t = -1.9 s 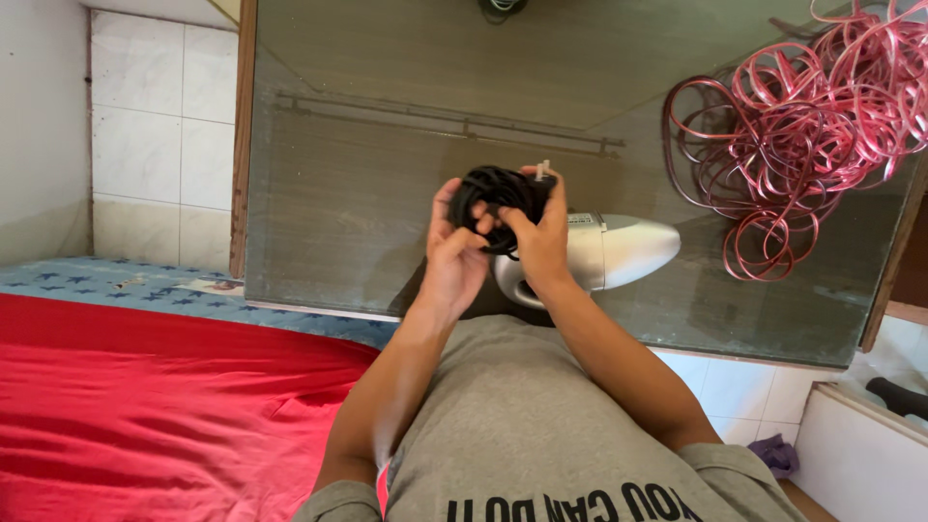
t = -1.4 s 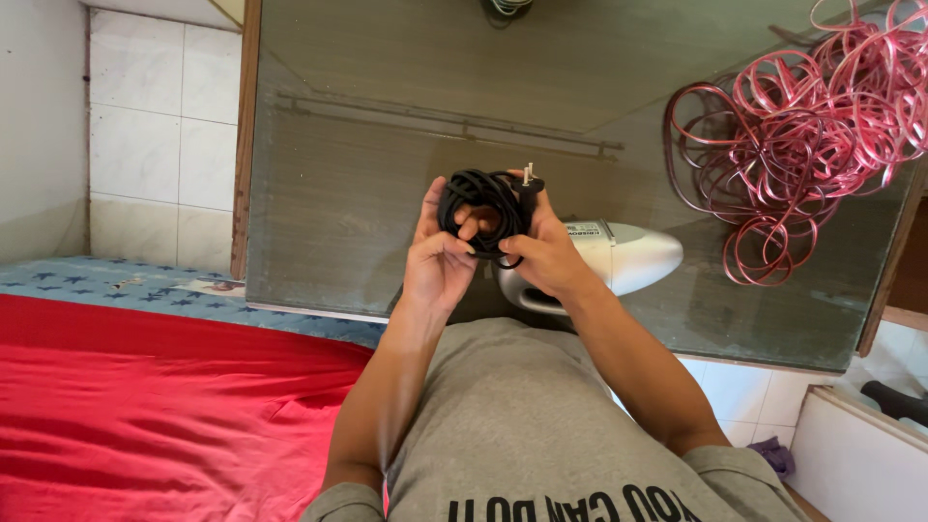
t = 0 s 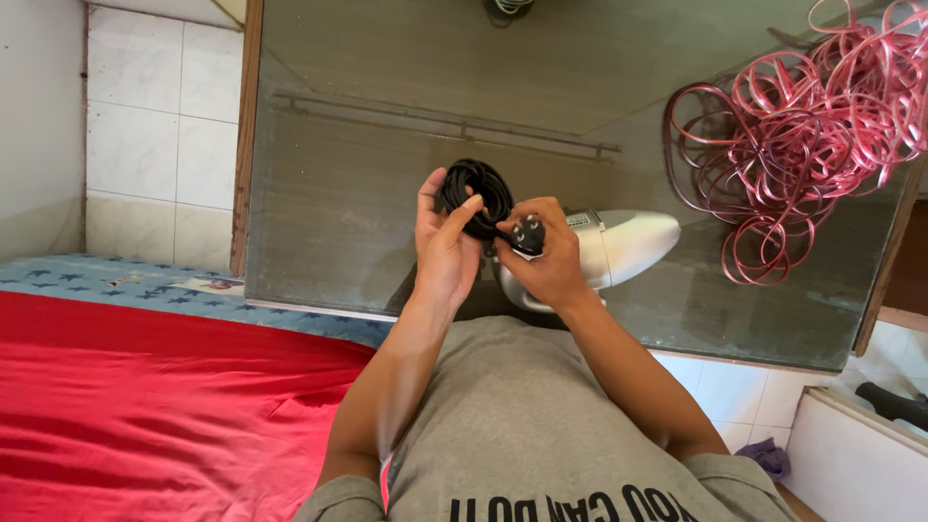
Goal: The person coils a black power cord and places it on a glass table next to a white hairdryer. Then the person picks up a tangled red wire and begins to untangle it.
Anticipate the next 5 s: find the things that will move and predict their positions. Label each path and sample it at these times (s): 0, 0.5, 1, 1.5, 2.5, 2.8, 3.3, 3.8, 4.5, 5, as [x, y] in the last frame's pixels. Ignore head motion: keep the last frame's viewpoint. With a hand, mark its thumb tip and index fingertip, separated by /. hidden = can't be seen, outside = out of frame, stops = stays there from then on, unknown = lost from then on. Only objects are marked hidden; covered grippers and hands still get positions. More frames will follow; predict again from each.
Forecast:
coiled black power cord: [477, 200] [475, 197] [485, 205] [481, 202] [499, 216] [501, 217] [523, 199] [517, 195] [493, 192] [492, 197]
left hand: [472, 203]/[444, 169] [475, 202]/[444, 170] [494, 198]/[469, 169] [482, 199]/[457, 173] [472, 205]/[475, 188] [468, 190]/[480, 186] [488, 208]/[492, 196] [484, 207]/[488, 182] [476, 209]/[465, 157] [478, 215]/[471, 151]
right hand: [496, 245]/[503, 225] [495, 237]/[496, 227] [498, 257]/[495, 244] [499, 254]/[502, 235] [500, 228]/[504, 191] [512, 227]/[512, 194] [529, 206]/[535, 178] [517, 200]/[532, 175] [540, 220]/[548, 213] [532, 203]/[547, 166]

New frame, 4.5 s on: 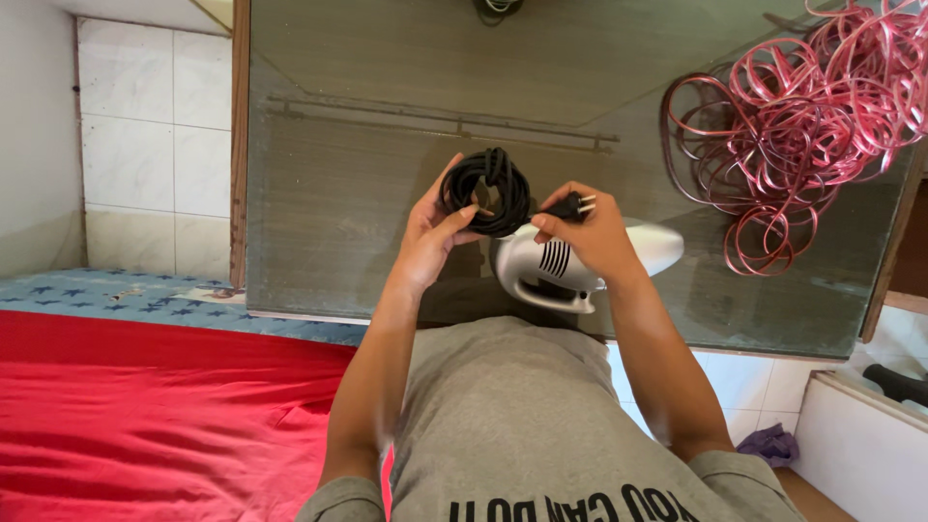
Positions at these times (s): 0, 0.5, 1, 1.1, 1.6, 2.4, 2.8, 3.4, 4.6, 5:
coiled black power cord: [487, 193] [487, 198] [507, 212] [509, 213] [513, 227] [473, 195] [448, 189] [425, 219] [449, 232] [450, 245]
silver-white hairdryer-like handheld vacuum: [583, 261] [583, 261] [583, 261] [583, 261] [583, 261] [583, 261] [590, 254] [601, 218] [598, 207] [598, 207]
left hand: [471, 211]/[457, 159] [473, 217]/[462, 152] [503, 240]/[490, 177] [504, 248]/[488, 183] [507, 250]/[494, 176] [483, 199]/[452, 151] [453, 182]/[411, 146] [433, 215]/[384, 192] [436, 259]/[380, 237] [453, 236]/[433, 224]
right hand: [535, 218]/[544, 211] [527, 202]/[540, 163] [518, 220]/[542, 170] [525, 225]/[541, 174] [533, 235]/[528, 160] [627, 210]/[645, 182] [610, 287]/[610, 277] [637, 215]/[634, 218] [467, 252]/[472, 221] [474, 261]/[466, 235]

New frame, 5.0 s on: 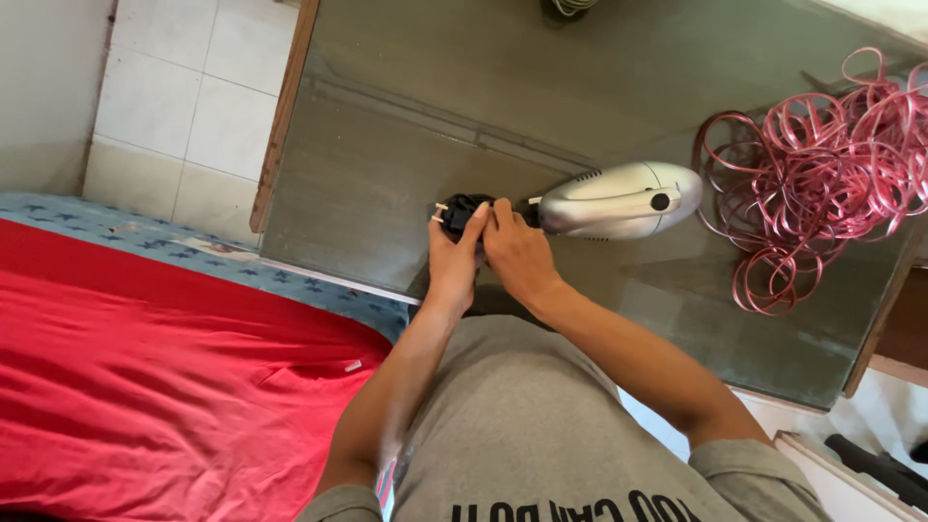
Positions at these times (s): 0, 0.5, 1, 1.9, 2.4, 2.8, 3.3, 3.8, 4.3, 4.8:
coiled black power cord: [473, 219] [470, 212] [482, 231] [490, 205] [490, 213] [493, 215] [496, 218] [501, 219] [508, 229] [516, 243]
silver-white hairdryer-like handheld vacuum: [619, 202] [619, 202] [619, 202] [619, 202] [619, 202] [619, 202] [619, 202] [619, 202] [628, 212] [613, 183]
left hand: [479, 209]/[458, 197] [455, 229]/[445, 182] [461, 238]/[485, 197] [482, 177]/[480, 155] [485, 185]/[486, 181] [491, 223]/[490, 178] [490, 221]/[491, 185] [493, 231]/[500, 177] [502, 231]/[517, 190] [511, 253]/[530, 202]
right hand: [493, 239]/[491, 211] [523, 263]/[522, 241] [494, 240]/[480, 177] [501, 214]/[517, 187] [505, 212]/[500, 175] [506, 220]/[501, 187] [502, 225]/[511, 190] [652, 194]/[669, 187] [610, 212]/[612, 205] [603, 211]/[600, 199]

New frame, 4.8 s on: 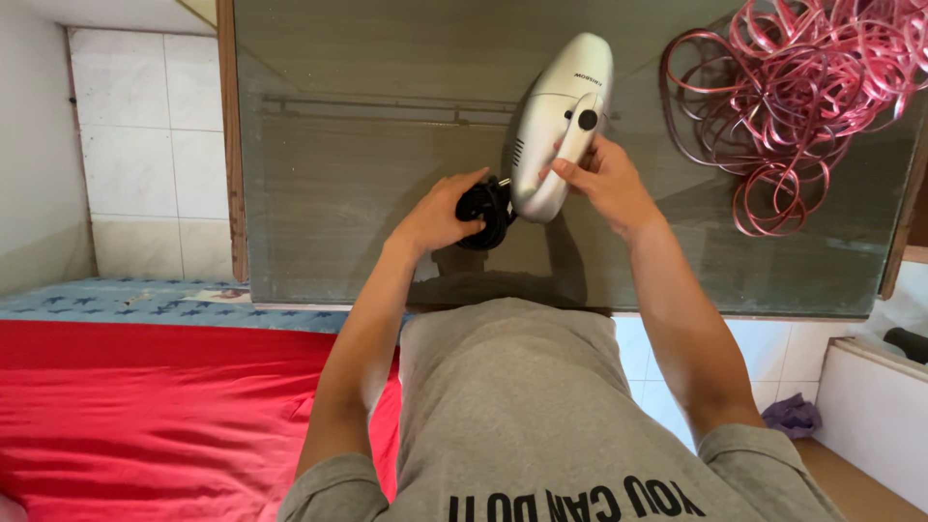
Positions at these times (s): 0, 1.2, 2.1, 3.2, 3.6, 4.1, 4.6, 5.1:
coiled black power cord: [483, 215] [468, 213] [507, 220] [518, 248] [534, 255] [533, 251] [535, 255] [541, 253]
silver-white hairdryer-like handheld vacuum: [561, 128] [561, 121] [559, 122] [578, 147] [578, 155] [583, 164] stops
left hand: [480, 226]/[486, 169] [459, 223]/[439, 185] [495, 231]/[494, 184] [511, 253]/[488, 217] [539, 260]/[482, 229] [538, 260]/[494, 230] [538, 265]/[496, 234] [543, 260]/[508, 219]
right hand: [557, 160]/[553, 148] [484, 225]/[469, 204] [542, 195]/[577, 135] [532, 216]/[569, 158] [550, 219]/[569, 161] [552, 250]/[550, 219] [549, 219]/[541, 219] [553, 252]/[550, 223]

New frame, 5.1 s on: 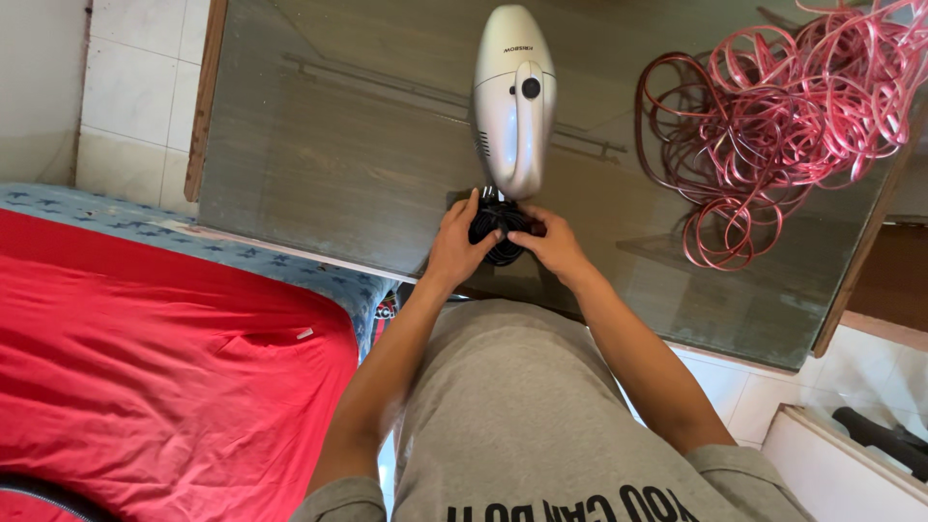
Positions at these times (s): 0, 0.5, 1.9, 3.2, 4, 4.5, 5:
right hand: [512, 233]/[516, 207] [559, 191]/[557, 166] [517, 225]/[542, 189] [513, 238]/[522, 209] [513, 230]/[523, 204] stops

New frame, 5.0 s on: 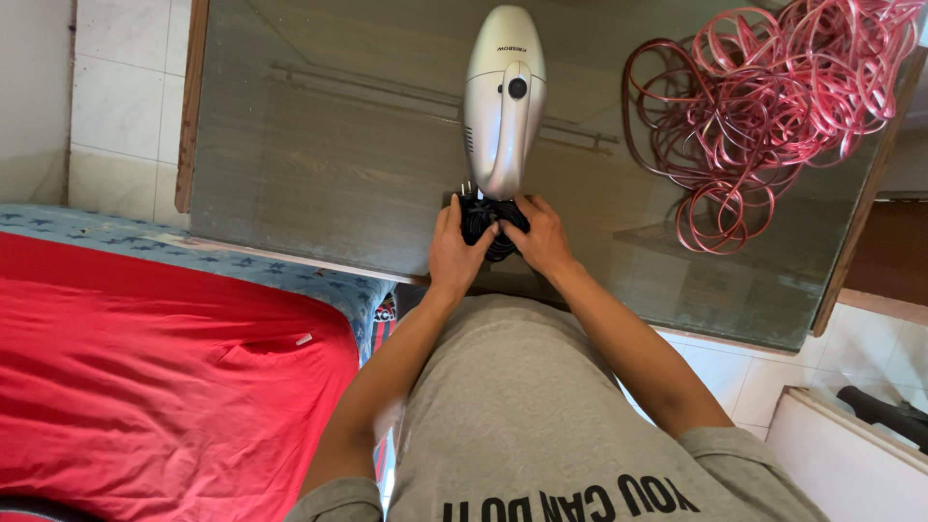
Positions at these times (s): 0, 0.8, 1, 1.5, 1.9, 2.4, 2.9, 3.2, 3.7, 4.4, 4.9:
coiled black power cord: [490, 228] [488, 218] [487, 204] [484, 123] [479, 75] [471, 109] [387, 133] [329, 56] outside outside outside
silver-white hairdryer-like handheld vacuum: [505, 100] [499, 91] [503, 76] outside outside outside [395, 2] outside outside outside outside
left hand: [496, 227]/[451, 193] [493, 216]/[451, 179] [493, 203]/[453, 166] [485, 119]/[450, 78] [478, 69]/[442, 30] [470, 108]/[437, 61] [390, 130]/[353, 92] [329, 52]/[292, 12] outside outside outside
right hand: [506, 223]/[513, 196] [506, 165]/[505, 161] [509, 150]/[509, 148] [508, 49]/[512, 50] outside [491, 41]/[498, 44] [392, 71]/[402, 75] outside outside outside outside

